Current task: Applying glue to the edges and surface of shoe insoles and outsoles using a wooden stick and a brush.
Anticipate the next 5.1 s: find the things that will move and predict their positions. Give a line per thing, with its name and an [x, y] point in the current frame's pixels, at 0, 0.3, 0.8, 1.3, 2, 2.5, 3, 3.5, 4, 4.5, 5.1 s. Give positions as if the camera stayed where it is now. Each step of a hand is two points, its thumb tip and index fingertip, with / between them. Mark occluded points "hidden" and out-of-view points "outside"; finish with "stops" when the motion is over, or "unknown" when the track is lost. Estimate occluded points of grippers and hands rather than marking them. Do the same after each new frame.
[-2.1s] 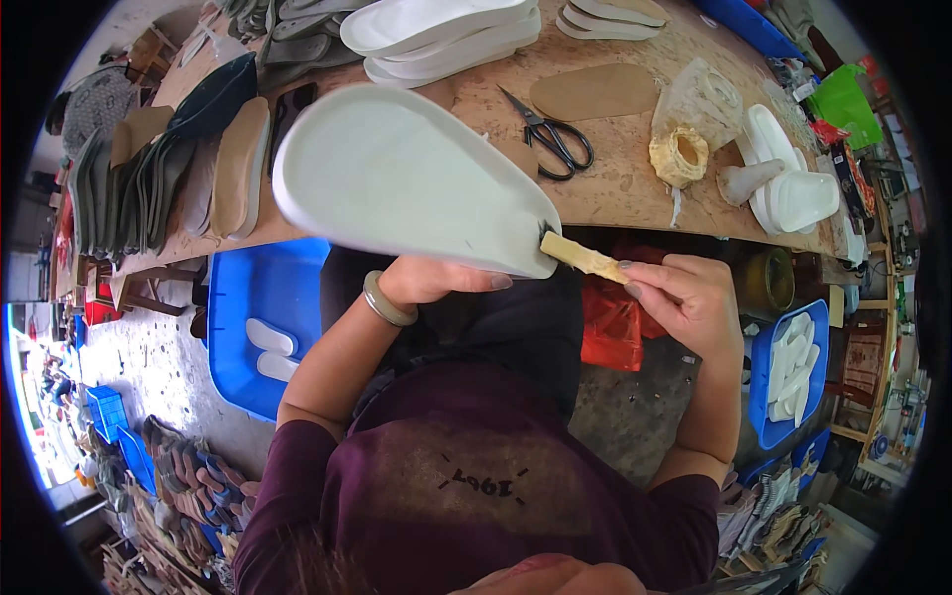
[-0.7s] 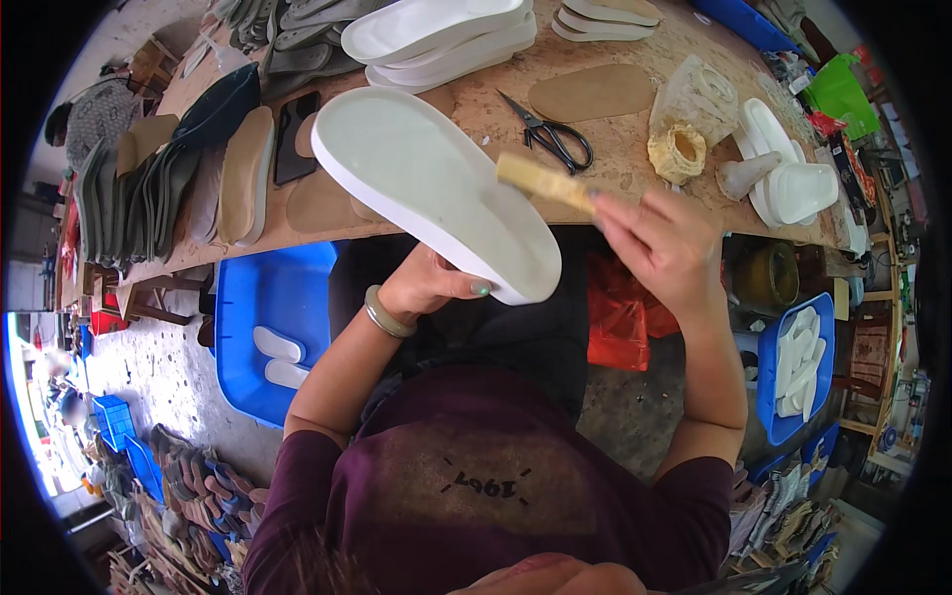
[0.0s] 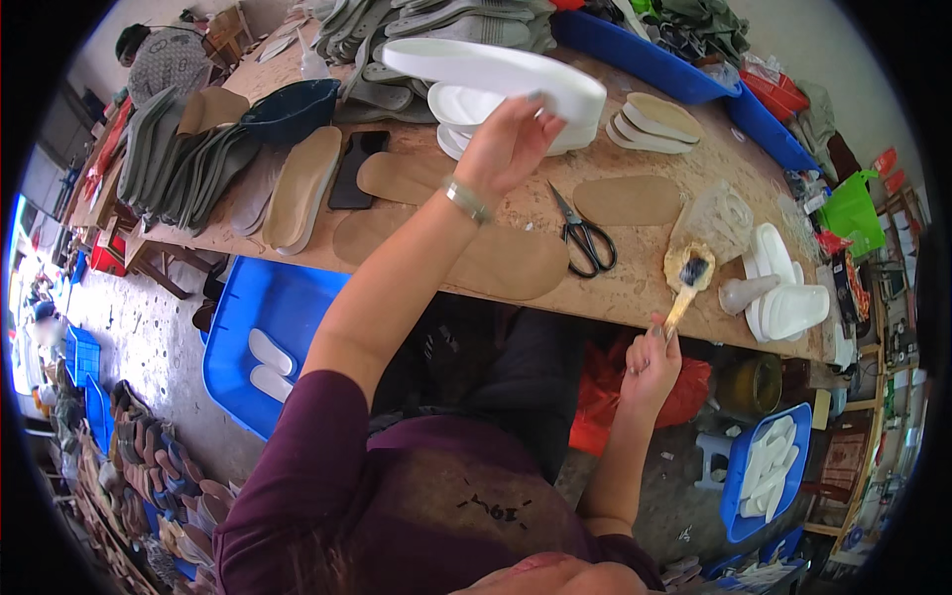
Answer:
white shoe sole: [271, 382] [271, 382] [271, 382] [271, 382] [265, 380] [223, 349] [458, 322] [480, 272] [502, 164] [460, 243] [575, 338]
wooden glue brush: [683, 297] [691, 313] [642, 250] [626, 200] [634, 183] [411, 241] [672, 308] [681, 254] [676, 124] [632, 274] [724, 276]
left hand: [535, 99]/[547, 87] [519, 82]/[541, 91] [450, 221]/[479, 220] [308, 402]/[302, 418] [292, 400]/[292, 402] [216, 372]/[220, 354] [361, 259]/[400, 238] [395, 257]/[405, 214] [408, 177]/[405, 130] [401, 201]/[464, 198] [578, 269]/[613, 304]
right hand: [656, 328]/[654, 314] [662, 343]/[661, 331] [611, 286]/[612, 268] [597, 207]/[605, 206] [600, 204]/[613, 185] [399, 283]/[403, 274] [610, 318]/[623, 314] [626, 272]/[635, 266] [638, 148]/[637, 150] [611, 309]/[603, 289] [736, 300]/[739, 287]

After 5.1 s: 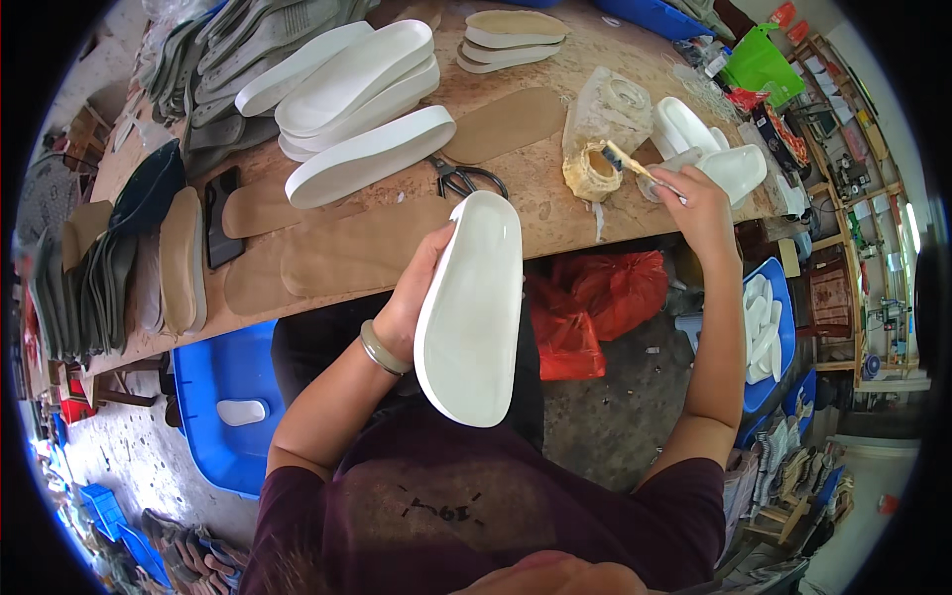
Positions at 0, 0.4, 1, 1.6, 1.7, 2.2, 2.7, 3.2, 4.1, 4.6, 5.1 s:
white shoe sole: [472, 309] [488, 306] [496, 308] [506, 329] [503, 334] [493, 320] [488, 334] [482, 333] [489, 313] [396, 145] [352, 102]
wooden glue brush: [637, 167] [616, 163] [644, 207] [572, 241] [561, 236] [594, 235] [550, 224] [552, 227] [559, 226] [625, 248] [622, 214]
left hand: [461, 223]/[515, 245] [480, 222]/[530, 244] [492, 229]/[536, 248] [510, 245]/[553, 262] [507, 251]/[547, 262] [486, 238]/[534, 255] [491, 250]/[536, 257] [477, 246]/[533, 267] [473, 240]/[514, 252] [309, 109]/[365, 87] [302, 95]/[294, 97]
right hand: [659, 188]/[657, 173] [645, 180]/[638, 172] [678, 231]/[673, 221] [622, 276]/[615, 261] [612, 275]/[601, 261] [643, 275]/[639, 257] [603, 262]/[591, 249] [605, 260]/[593, 251] [607, 271]/[602, 253] [649, 296]/[654, 277] [625, 276]/[640, 231]

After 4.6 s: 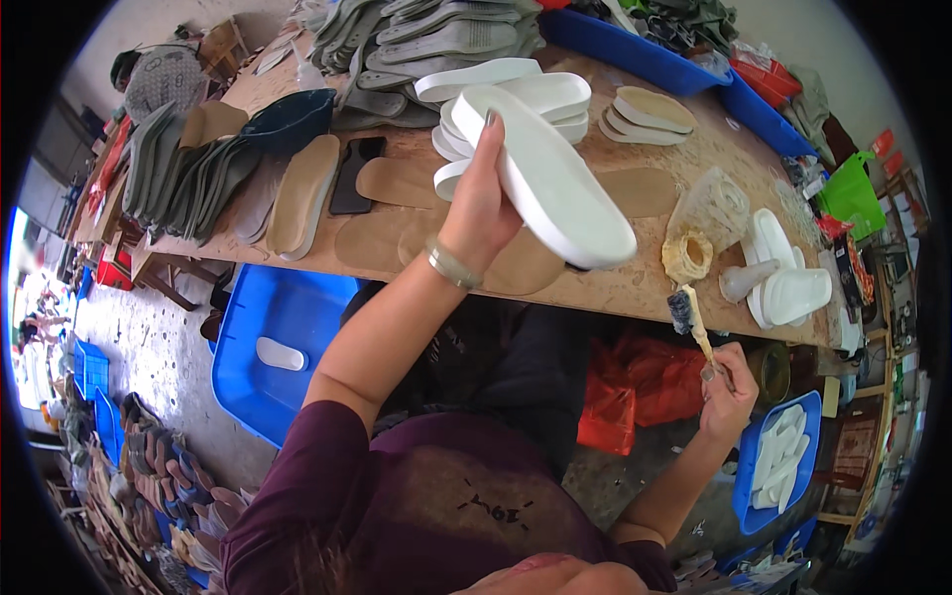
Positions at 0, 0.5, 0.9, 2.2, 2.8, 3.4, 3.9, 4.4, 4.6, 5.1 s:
white shoe sole: [543, 176] [510, 126] [525, 163] [518, 146] stops
white shoe sole: [281, 354] [281, 354] [281, 354] [288, 368] [263, 357] [420, 324] [467, 325] [470, 340] [476, 336] [484, 339]
wooden glue brush: [695, 324] [701, 295] [611, 191] [727, 151] [618, 188] [541, 277] [577, 267] [538, 262] [561, 265] [550, 270]
left hand: [489, 117]/[533, 118] [474, 102]/[462, 102] [470, 121]/[457, 109] [315, 371]/[315, 373] [255, 393]/[253, 386] [281, 288]/[356, 234] [440, 258]/[513, 278] [461, 268]/[528, 300] [468, 270]/[527, 296] [475, 277]/[528, 304]
right hand: [703, 371]/[711, 356] [688, 348]/[710, 315] [593, 225]/[596, 213] [732, 182]/[737, 176] [605, 232]/[617, 198] [513, 329]/[517, 320] [592, 325]/[604, 293] [578, 306]/[574, 280] [594, 308]/[592, 285] [582, 313]/[583, 292]

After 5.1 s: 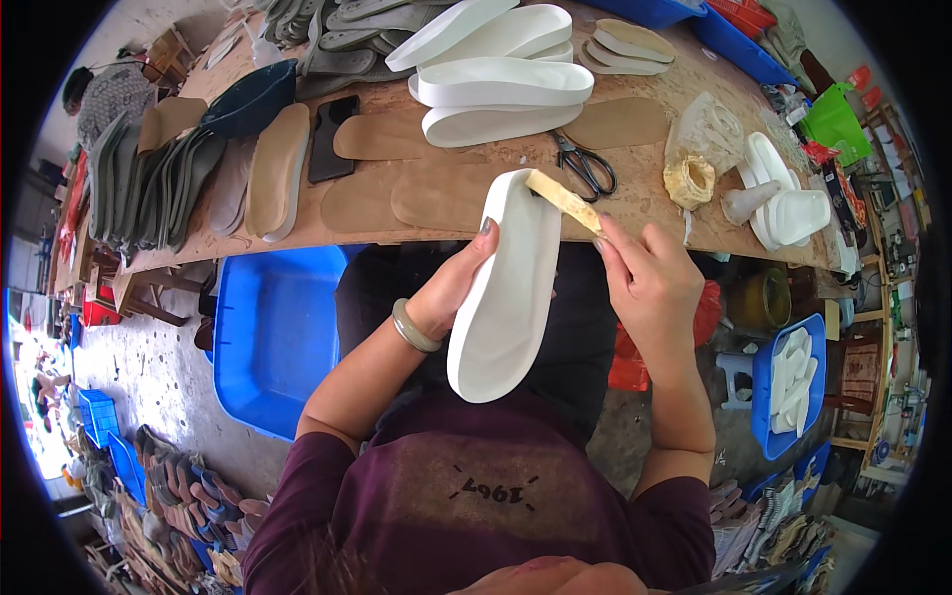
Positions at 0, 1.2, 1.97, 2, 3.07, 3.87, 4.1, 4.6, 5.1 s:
white shoe sole: [506, 286] [560, 237] [634, 91] stops
wooden glue brush: [565, 204] [731, 225] [721, 178] [717, 177] [696, 184] hidden hidden hidden hidden
translucent plastic bottle-top cover: [747, 202] [747, 202] [747, 202] [747, 202] [742, 201] [745, 151] [756, 163] [729, 168] [717, 153]
left hand: [488, 220]/[545, 242] [556, 176]/[589, 192] [603, 73]/[617, 79] [604, 74]/[617, 81] [687, 135]/[713, 130] [687, 138]/[717, 137] [688, 138]/[718, 140] [689, 132]/[718, 139] [687, 130]/[716, 136]
right hand: [607, 244]/[607, 222] [757, 263]/[760, 256] [752, 184]/[747, 178] [748, 182]/[742, 177] [748, 203]/[748, 196] [757, 179]/[764, 164] [776, 180]/[779, 167] [748, 199]/[755, 185] [733, 150]/[732, 140]

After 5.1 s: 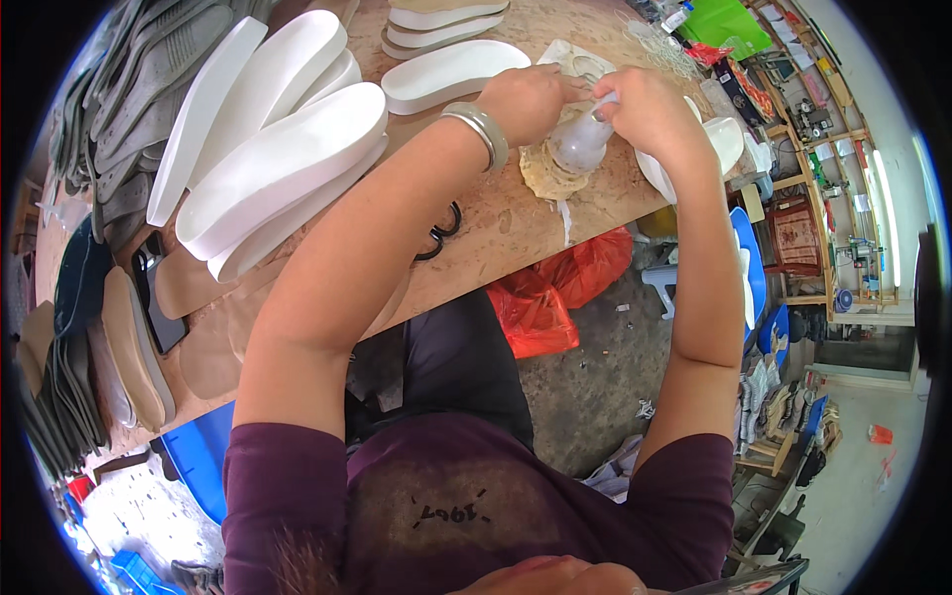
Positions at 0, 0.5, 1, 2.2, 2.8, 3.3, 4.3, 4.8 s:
translucent plastic bottle-top cover: [585, 137] [582, 144] [592, 148] [593, 125] [593, 125] [593, 125] outside outside
glue-crusted plastic jug: [567, 115] [567, 115] [567, 115] [567, 115] [557, 109] [559, 111] outside outside
left hand: [539, 99]/[581, 94] [544, 105]/[583, 97] [538, 100]/[582, 91] [491, 306]/[503, 268] [482, 305]/[502, 273] [483, 305]/[503, 270] [492, 313]/[507, 274] [513, 313]/[524, 271]
right hand: [606, 112]/[604, 97] [606, 121]/[599, 111] [603, 123]/[599, 109] [628, 73]/[582, 50] [603, 127]/[552, 133] [603, 126]/[569, 129] outside outside

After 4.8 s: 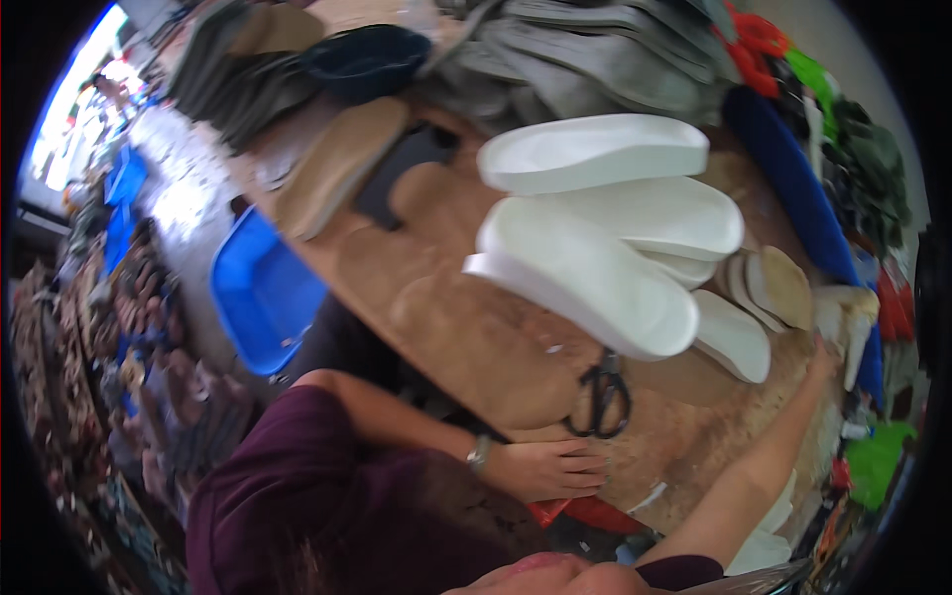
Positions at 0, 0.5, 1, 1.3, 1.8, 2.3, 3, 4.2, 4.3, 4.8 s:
white sole with tan insole cover: [341, 165] [341, 165] [341, 165] [344, 168] [326, 174] [308, 230] [499, 340] [474, 454] [464, 462] [429, 466]
left hand: [556, 497]/[594, 488] [514, 488]/[548, 478] [278, 246]/[271, 226] [294, 203]/[298, 211] [285, 210]/[293, 220] [277, 297]/[281, 302] [326, 391]/[358, 347] [431, 394]/[456, 361] [435, 402]/[461, 373] [436, 423]/[448, 406]
right hand: [820, 334]/[834, 346] [751, 393]/[753, 378] [477, 390]/[477, 377] [390, 345]/[381, 336] [325, 286]/[320, 278] [329, 273]/[362, 259] [412, 399]/[470, 362] [500, 483]/[536, 448] [493, 455]/[526, 427] [452, 429]/[455, 427]

